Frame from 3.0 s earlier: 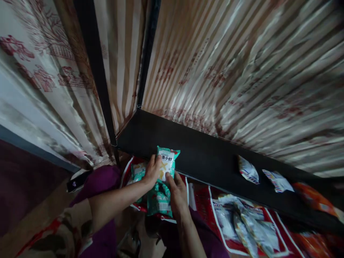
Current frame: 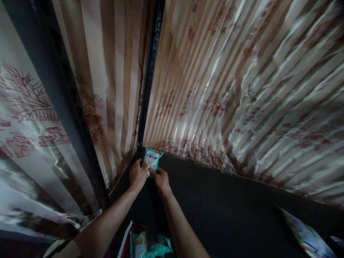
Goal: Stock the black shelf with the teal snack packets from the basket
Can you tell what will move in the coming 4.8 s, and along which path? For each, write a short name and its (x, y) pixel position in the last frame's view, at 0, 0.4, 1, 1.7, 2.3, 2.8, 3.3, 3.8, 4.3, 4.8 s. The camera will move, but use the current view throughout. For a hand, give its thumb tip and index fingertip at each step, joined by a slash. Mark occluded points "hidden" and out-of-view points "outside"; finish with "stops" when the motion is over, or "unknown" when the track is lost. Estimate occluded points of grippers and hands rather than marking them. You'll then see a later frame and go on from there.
teal snack packet: (152, 162) (148, 151) (145, 147) (144, 147) (142, 150) stops
teal snack packet: hidden hidden hidden hidden hidden (152, 256) (151, 256) outside outside outside
left hand: (145, 164)/(142, 160) (145, 162)/(142, 156) (144, 161)/(142, 155) (144, 162)/(143, 156) (160, 203)/(167, 195) outside/(146, 238) outside/(142, 249) outside outside outside
right hand: (149, 167)/(149, 167) (147, 158)/(147, 158) (146, 154)/(146, 153) unknown

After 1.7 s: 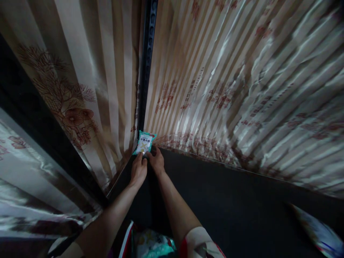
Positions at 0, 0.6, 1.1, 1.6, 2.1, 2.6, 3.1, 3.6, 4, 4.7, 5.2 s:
left hand: (145, 159)/(144, 153) (163, 206)/(170, 196) outside/(148, 240) outside/(144, 251) outside outside outside outside outside outside outside

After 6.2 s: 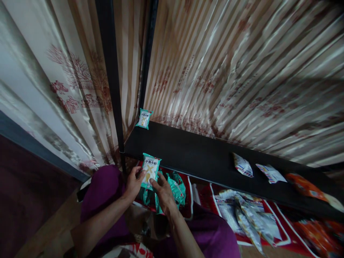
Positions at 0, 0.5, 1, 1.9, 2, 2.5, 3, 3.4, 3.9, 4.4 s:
teal snack packet: (150, 172) (150, 154) (148, 144) (147, 130) (147, 129) (145, 125) (144, 122) stops
left hand: (146, 171)/(142, 169) (146, 155)/(143, 154) (143, 147)/(141, 145) (142, 134)/(141, 131) (142, 134)/(141, 131) (144, 137)/(142, 130) (142, 135)/(141, 128) (142, 134)/(141, 127) (141, 134)/(140, 127) (143, 136)/(146, 133)
right hand: (151, 179)/(155, 170) (152, 160)/(153, 154) (149, 150)/(151, 146) (147, 137)/(148, 135) (147, 136)/(148, 134) (146, 131)/(148, 128) (146, 129)/(147, 126) (145, 128)/(149, 125) (145, 123)/(148, 120) (158, 135)/(159, 133)

